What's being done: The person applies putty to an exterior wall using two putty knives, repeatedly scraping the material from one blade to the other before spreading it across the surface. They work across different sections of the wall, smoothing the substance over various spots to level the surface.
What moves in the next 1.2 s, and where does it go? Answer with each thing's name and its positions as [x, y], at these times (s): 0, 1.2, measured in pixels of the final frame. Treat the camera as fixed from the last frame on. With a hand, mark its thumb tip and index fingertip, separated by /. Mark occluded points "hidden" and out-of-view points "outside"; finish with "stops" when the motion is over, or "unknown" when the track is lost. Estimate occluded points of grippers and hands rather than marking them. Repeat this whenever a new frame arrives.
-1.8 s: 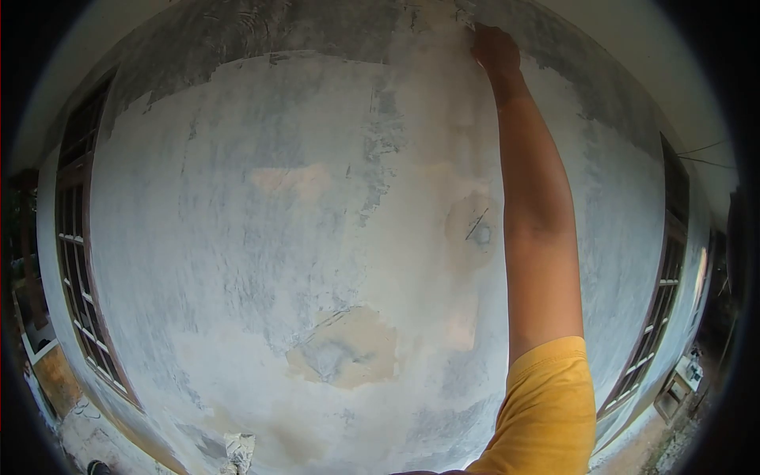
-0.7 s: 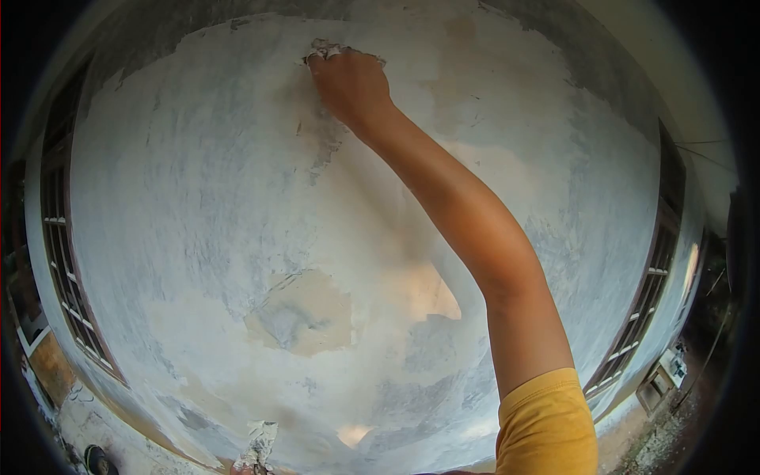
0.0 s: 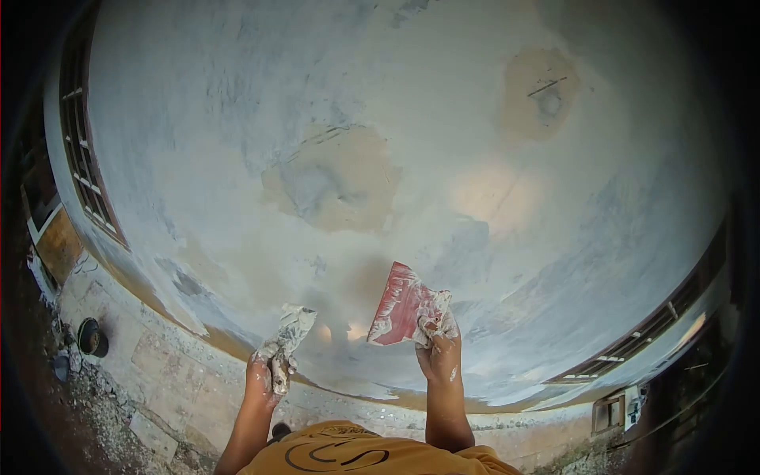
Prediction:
wide red putty scraper: [404, 306] [357, 337]
narrow metal putty knife: [289, 336] [322, 344]
left hand: [272, 345]/[283, 340] [310, 361]/[321, 354]
right hand: [430, 328]/[430, 299] [373, 353]/[376, 335]

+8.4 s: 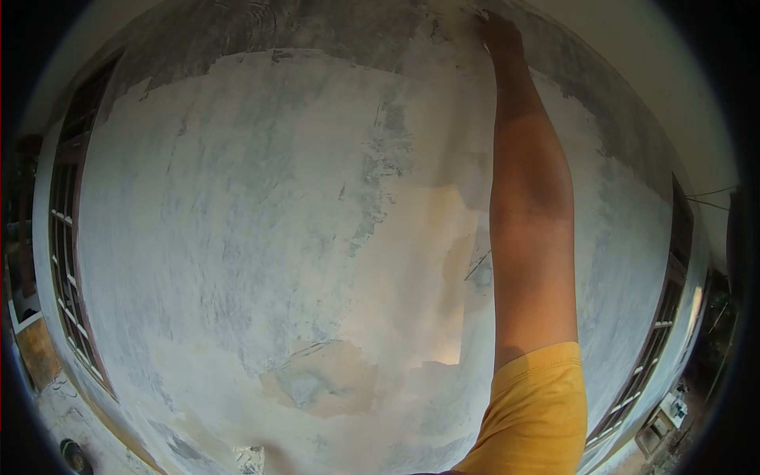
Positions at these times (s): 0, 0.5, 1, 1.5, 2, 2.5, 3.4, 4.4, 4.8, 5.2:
wide red putty scraper: hidden hidden hidden [289, 397] [412, 461] outside outside outside outside outside

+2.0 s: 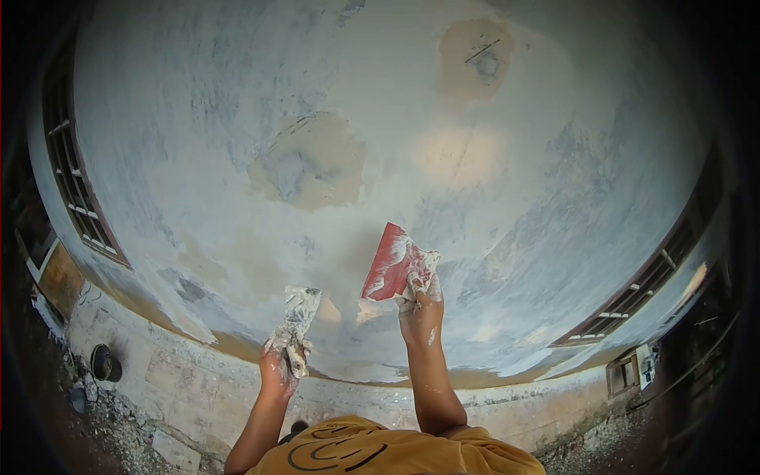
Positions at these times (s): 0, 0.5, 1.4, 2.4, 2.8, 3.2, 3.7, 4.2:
wide red putty scraper: [395, 266] [376, 324] [357, 338] [384, 302] [380, 316] [360, 318] [364, 306] [383, 300]
narrow metal putty knife: [297, 321] [323, 324] [332, 344] [330, 336] [329, 332] [328, 331] [331, 325] [322, 315]
left hand: [284, 333]/[292, 328] [310, 342]/[319, 334] [323, 368]/[323, 353] [317, 356]/[326, 344] [317, 349]/[325, 344] [317, 345]/[326, 340] [316, 344]/[325, 339] [316, 334]/[322, 327]
right hand: [415, 281]/[419, 260] [393, 340]/[393, 321] [384, 336]/[372, 325] [401, 314]/[402, 298] [384, 331]/[388, 316] [371, 333]/[366, 323] [377, 320]/[373, 312] [405, 311]/[403, 298]

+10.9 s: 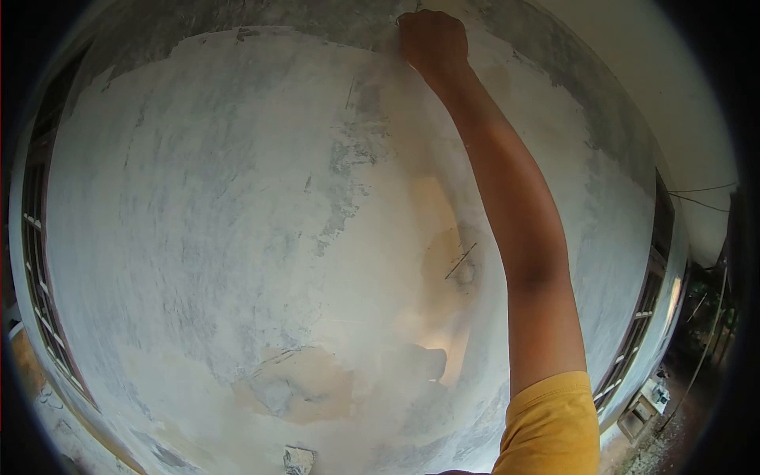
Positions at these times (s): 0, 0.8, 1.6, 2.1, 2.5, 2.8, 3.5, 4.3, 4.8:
wide red putty scraper: hidden [324, 160] [521, 235] [467, 338] [428, 347] [428, 442] outside outside outside

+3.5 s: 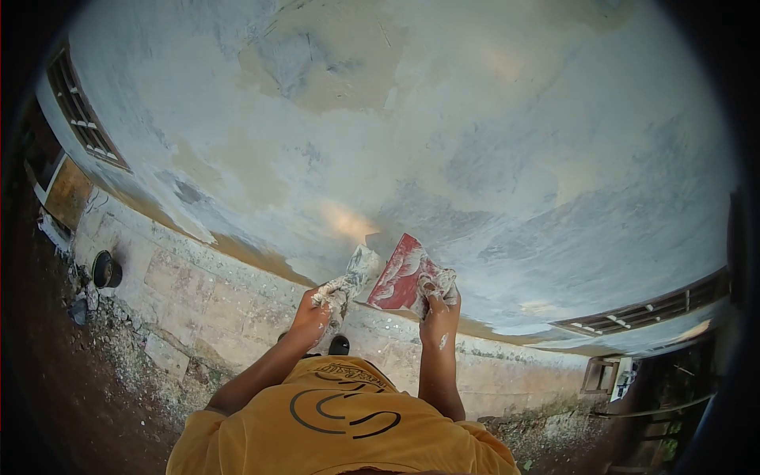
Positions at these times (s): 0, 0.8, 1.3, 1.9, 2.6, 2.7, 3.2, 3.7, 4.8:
wide red putty scraper: [406, 275] [401, 277] [431, 267] [686, 108] [642, 10] [651, 23] [632, 14] [652, 24] hidden
narrow metal putty knife: [355, 275] [358, 299] [369, 288] [374, 286] [362, 290] [358, 288] [355, 291] [345, 285] [329, 284]
left hand: [334, 297]/[347, 286] [348, 311]/[354, 294] [348, 304]/[350, 289] [345, 306]/[358, 291] [336, 311]/[345, 296] [331, 311]/[340, 295] [329, 308]/[333, 295] [318, 306]/[323, 290] [308, 302]/[313, 289]
right hand: [429, 290]/[429, 270] [423, 293]/[423, 273] [453, 285]/[450, 263] [687, 180]/[696, 156] [663, 64]/[653, 36] [664, 64]/[654, 36] [655, 73]/[648, 58] [661, 64]/[662, 53] [677, 74]/[674, 55]

